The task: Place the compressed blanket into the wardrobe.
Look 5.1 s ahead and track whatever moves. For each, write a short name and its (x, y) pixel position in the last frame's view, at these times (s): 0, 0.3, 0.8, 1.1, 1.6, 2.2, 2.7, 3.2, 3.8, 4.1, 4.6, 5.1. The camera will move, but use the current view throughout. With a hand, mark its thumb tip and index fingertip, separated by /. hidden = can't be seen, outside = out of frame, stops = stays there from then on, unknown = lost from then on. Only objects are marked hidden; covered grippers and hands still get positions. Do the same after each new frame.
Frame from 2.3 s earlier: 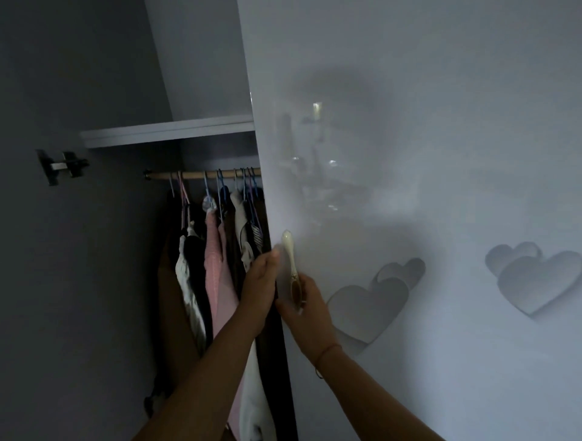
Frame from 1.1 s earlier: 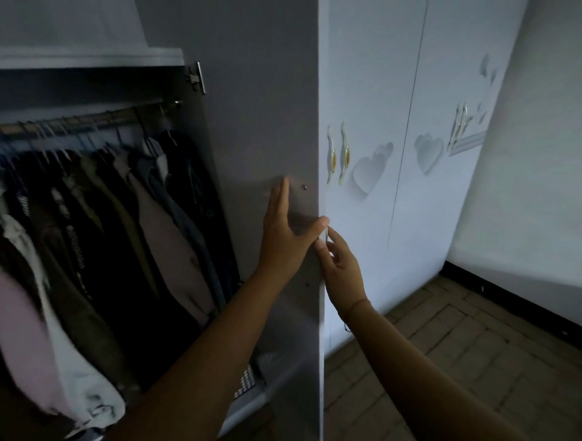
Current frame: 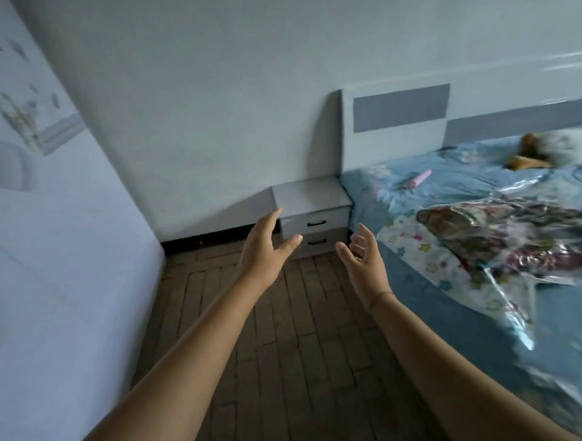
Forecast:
floral blanket in vacuum bag: (505, 244) (505, 244) (505, 244) (505, 244) (500, 240) (495, 256) (487, 258) (482, 261) outside outside hidden hidden
left hand: (300, 233)/(281, 204) (393, 206)/(376, 187) (438, 180)/(429, 170) (473, 180)/(468, 173) (486, 197)/(476, 195) (501, 221)/(485, 207) (492, 220)/(479, 214) (496, 218)/(487, 213) outside outside unknown
right hand: (338, 242)/(359, 222) (453, 220)/(475, 215) (514, 213)/(538, 227) (546, 223)/(574, 244) (552, 223)/(581, 254) (542, 242)/(549, 276) (537, 245)/(537, 274) (537, 252)/(526, 277) outside outside unknown

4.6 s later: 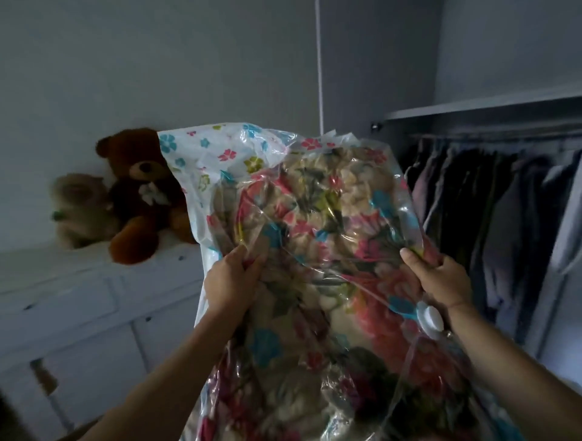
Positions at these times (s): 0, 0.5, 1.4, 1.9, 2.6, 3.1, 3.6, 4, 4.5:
floral blanket in vacuum bag: (327, 296) (388, 190) (441, 82) (452, 96) (429, 93) (448, 81) (433, 82) (446, 82) (454, 82)
left hand: (260, 252)/(246, 270) (349, 152)/(338, 161) (420, 53)/(414, 62) (448, 66)/(442, 56) (459, 89)/(465, 65) (442, 71)/(453, 74) (435, 57)/(460, 62) (452, 75)/(459, 80) (453, 83)/(450, 74)
right hand: (399, 245)/(410, 261) (465, 167)/(477, 187) (500, 27)/(525, 36) (517, 40)/(543, 51) (444, 112)/(469, 96) (510, 72)/(545, 49) (437, 90)/(468, 66) (516, 68)/(534, 67) (522, 70)/(549, 45)

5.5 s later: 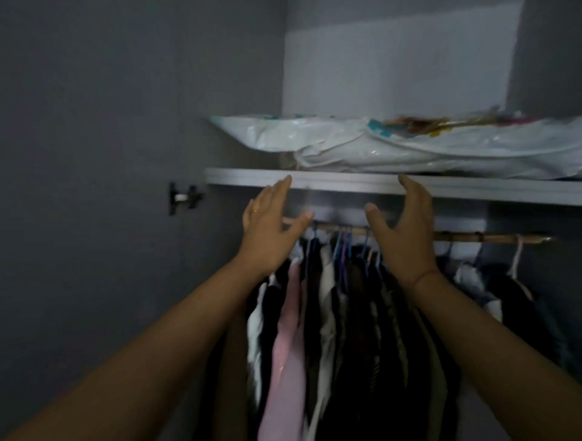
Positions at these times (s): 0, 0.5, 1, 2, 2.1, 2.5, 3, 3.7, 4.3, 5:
wardrobe door with heart pattern: outside outside outside outside outside outside outside outside outside (504, 371)
wardrobe door with flower pattern and cartoon sticker: (86, 209) (86, 209) (90, 361) (260, 347) (263, 346) (256, 355) (264, 411) stops
left hand: (309, 211)/(287, 175) outside outside (332, 392)/(333, 398) (338, 380)/(339, 383) (349, 378)/(350, 359) outside unknown
right hand: (368, 203)/(399, 176) (74, 417)/(165, 340) outside (352, 412)/(349, 406) (354, 399)/(352, 395) (372, 404)/(373, 386) unknown

